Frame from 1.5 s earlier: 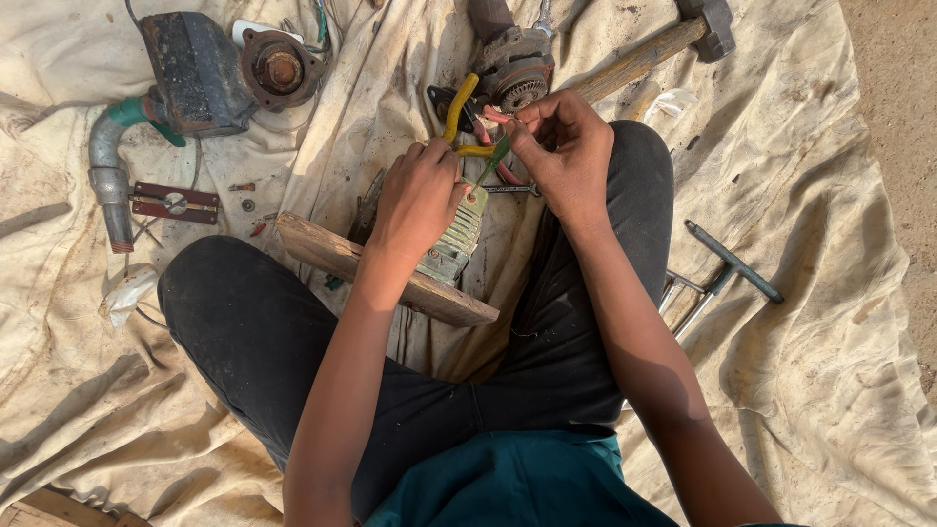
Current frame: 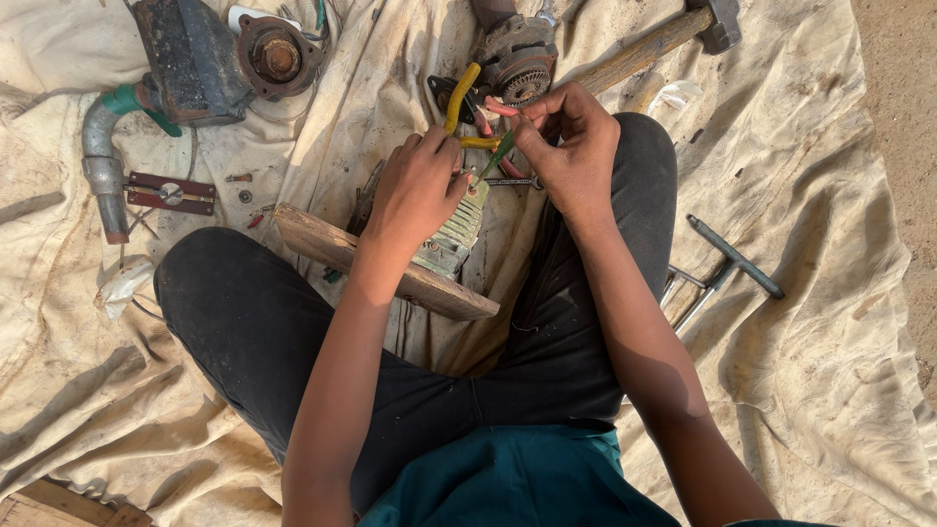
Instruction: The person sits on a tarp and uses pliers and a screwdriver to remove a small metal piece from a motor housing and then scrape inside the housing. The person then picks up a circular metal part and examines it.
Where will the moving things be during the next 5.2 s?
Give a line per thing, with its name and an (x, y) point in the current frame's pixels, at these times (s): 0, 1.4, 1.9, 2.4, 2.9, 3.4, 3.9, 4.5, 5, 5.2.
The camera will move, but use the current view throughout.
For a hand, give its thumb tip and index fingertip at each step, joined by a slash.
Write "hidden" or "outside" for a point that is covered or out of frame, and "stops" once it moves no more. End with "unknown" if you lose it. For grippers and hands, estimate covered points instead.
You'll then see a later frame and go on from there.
green-handled screwdriver: (501, 151) (497, 152) (500, 154) (499, 154) (498, 155) (498, 157) (491, 161) (478, 155) (492, 163) (493, 161)
left hand: (466, 180)/(453, 168) (459, 186)/(467, 178) (456, 189)/(467, 186) (458, 187)/(467, 185) (459, 185)/(466, 184) (460, 185)/(473, 176) (482, 181)/(488, 150) (481, 175)/(470, 139) (473, 180)/(478, 170) (473, 177)/(479, 169)
right hand: (519, 116)/(529, 119) (515, 121)/(528, 120) (519, 123)/(530, 122) (517, 122)/(528, 121) (517, 124)/(530, 122) (515, 130)/(529, 130) (485, 143)/(516, 137) (465, 167)/(468, 138) (492, 139)/(506, 119) (494, 136)/(511, 120)

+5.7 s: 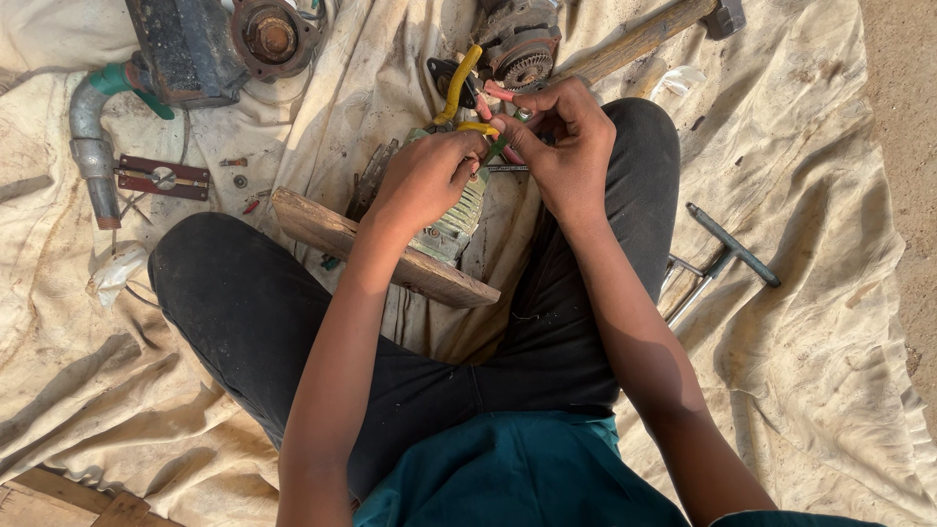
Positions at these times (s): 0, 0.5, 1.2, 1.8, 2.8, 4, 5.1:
left hand: (477, 162)/(480, 153) (477, 163)/(477, 157) (478, 165)/(476, 158) (478, 166)/(477, 157) (463, 170)/(472, 170) (471, 172)/(474, 158) (498, 153)/(507, 121)
right hand: (496, 119)/(520, 106) (497, 119)/(519, 107) (494, 120)/(519, 112) (497, 121)/(519, 110) (502, 128)/(514, 111) (538, 67)/(515, 86) (512, 130)/(502, 96)

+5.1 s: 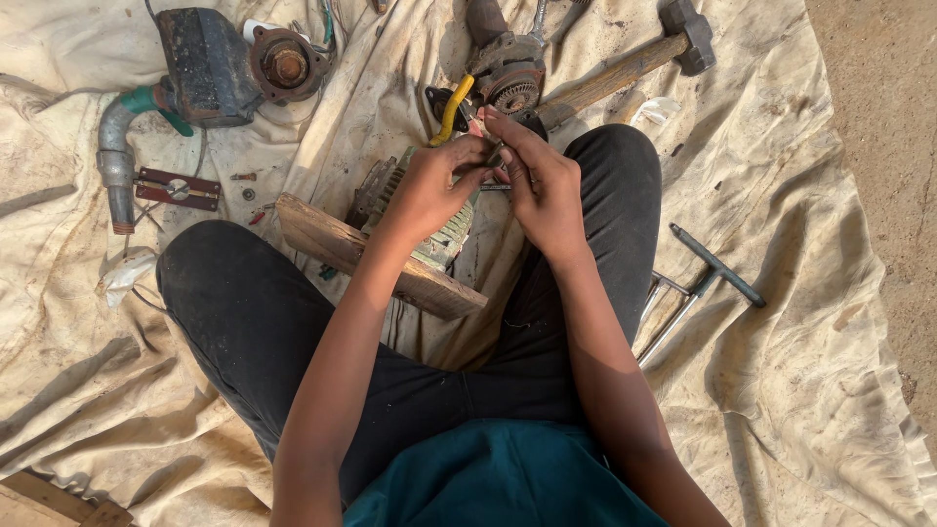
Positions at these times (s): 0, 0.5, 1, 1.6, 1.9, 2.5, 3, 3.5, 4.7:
green-handled screwdriver: (492, 151) (496, 153) (488, 178) (495, 162) (497, 157) (503, 158) (493, 170) (494, 173) (326, 77)
left hand: (491, 174)/(499, 144) (490, 174)/(488, 136) (491, 177)/(477, 141) (491, 173)/(497, 144) (499, 171)/(488, 144) (503, 181)/(499, 142) (499, 184)/(488, 156) (496, 188)/(489, 165) (336, 98)/(334, 97)
right hand: (502, 151)/(493, 120) (504, 140)/(508, 110) (486, 151)/(495, 137) (495, 148)/(517, 139) (511, 143)/(501, 130) (521, 143)/(530, 106) (504, 152)/(516, 131) (497, 153)/(498, 133) (470, 198)/(476, 190)

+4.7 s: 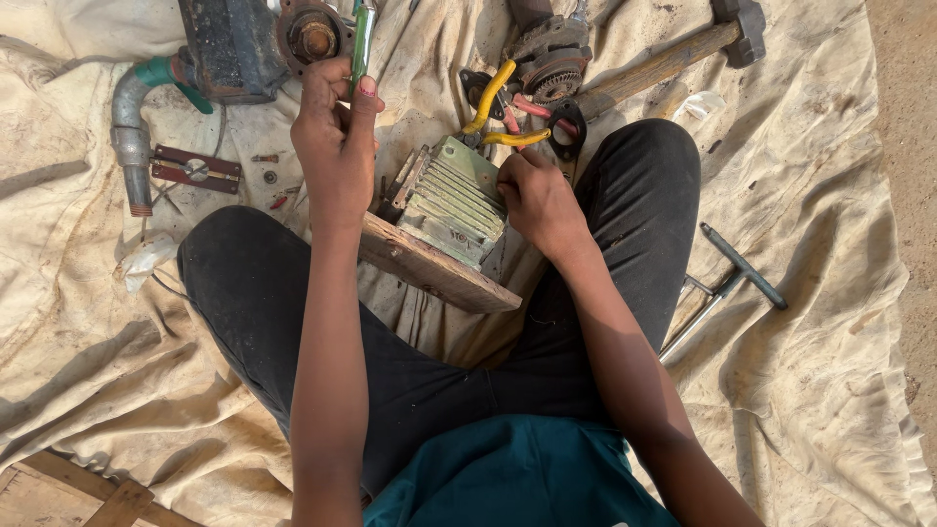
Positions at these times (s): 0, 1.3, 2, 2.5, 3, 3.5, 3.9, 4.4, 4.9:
green-handled screwdriver: (360, 56) (371, 55) (515, 152) (507, 180) (505, 179) (507, 180) (505, 181) (499, 187) (490, 229)
left hand: (370, 79)/(367, 78) (377, 75)/(373, 71) (508, 183)/(494, 152) (498, 212)/(484, 191) (492, 206)/(488, 191) (492, 204)/(492, 192) (488, 204)/(491, 190) (488, 208)/(488, 197) (412, 132)/(395, 131)
right hand: (497, 187)/(504, 179) (506, 181)/(505, 170) (519, 145)/(520, 108) (512, 171)/(506, 163) (497, 167)/(511, 172) (499, 165)/(516, 171) (497, 165)/(515, 173) (511, 171)/(506, 161) (525, 196)/(527, 216)

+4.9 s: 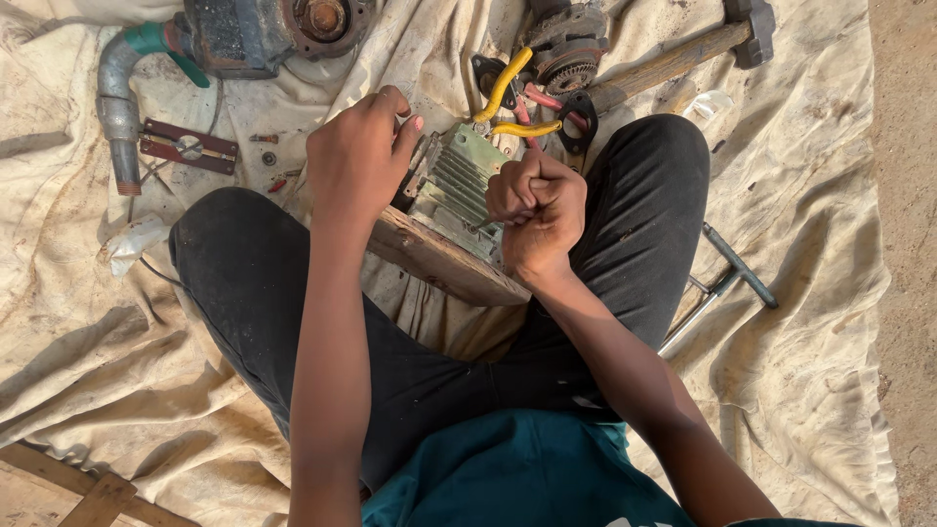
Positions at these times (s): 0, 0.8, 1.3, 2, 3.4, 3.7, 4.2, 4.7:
green-handled screwdriver: (498, 221) (544, 169) hidden hidden (578, 237) (540, 202) (537, 197) (518, 199)
green motor housing on wooden base: (452, 208) (452, 208) (449, 202) (418, 171) (405, 255) (376, 267) (364, 282) (367, 273)
left hand: (418, 117)/(400, 115) (360, 85)/(355, 113) (278, 93)/(310, 159) (163, 77)/(197, 69) (254, 276)/(305, 307) (208, 286)/(266, 318) (188, 286)/(251, 324) (190, 276)/(252, 316)
right hand: (535, 189)/(536, 209) (566, 108)/(563, 117) (485, 147)/(497, 170) (494, 158)/(505, 152) (565, 171)/(554, 161) (554, 154)/(541, 158) (590, 189)/(570, 200) (529, 182)/(530, 193)

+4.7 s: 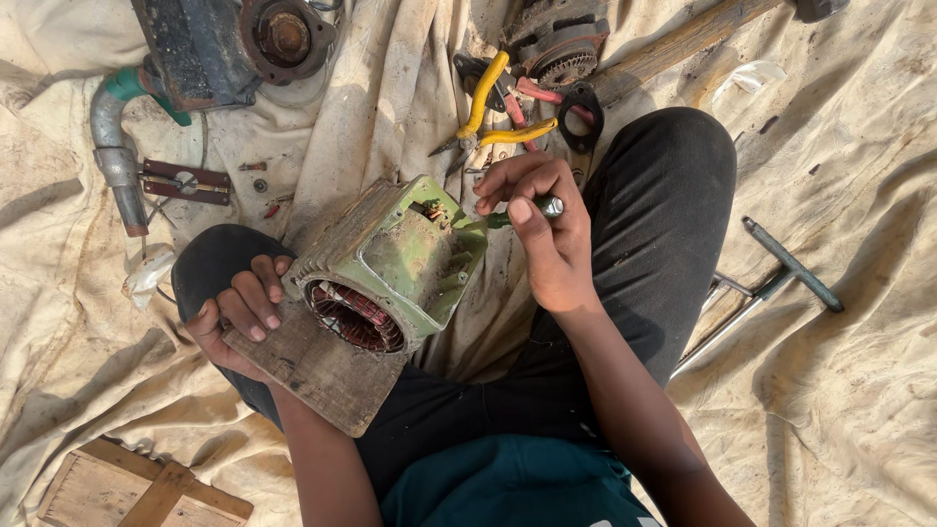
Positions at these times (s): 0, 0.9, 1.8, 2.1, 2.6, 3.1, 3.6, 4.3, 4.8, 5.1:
green-handled screwdriver: (507, 218) (516, 223) (458, 203) (474, 198) (457, 210) (428, 238) (358, 159) (364, 201) (377, 204) (385, 198)
green motor housing on wooden base: (376, 281) (375, 271) (371, 269) (371, 268) (371, 265) (364, 267) (331, 228) (330, 262) (331, 253) (333, 249)
left hand: (204, 302)/(262, 338) (205, 291)/(256, 326) (209, 289)/(260, 327) (208, 288)/(257, 324) (209, 287)/(259, 321) (191, 277)/(258, 320) (143, 210)/(190, 253) (157, 217)/(197, 274) (158, 210)/(201, 268) (158, 207)/(201, 264)
right hand: (516, 202)/(523, 208) (527, 193)/(539, 214) (458, 182)/(450, 194) (503, 174)/(488, 185) (481, 183)/(463, 200) (433, 232)/(427, 230) (344, 110)/(350, 152) (369, 166)/(365, 194) (378, 169)/(376, 199) (407, 127)/(390, 184)

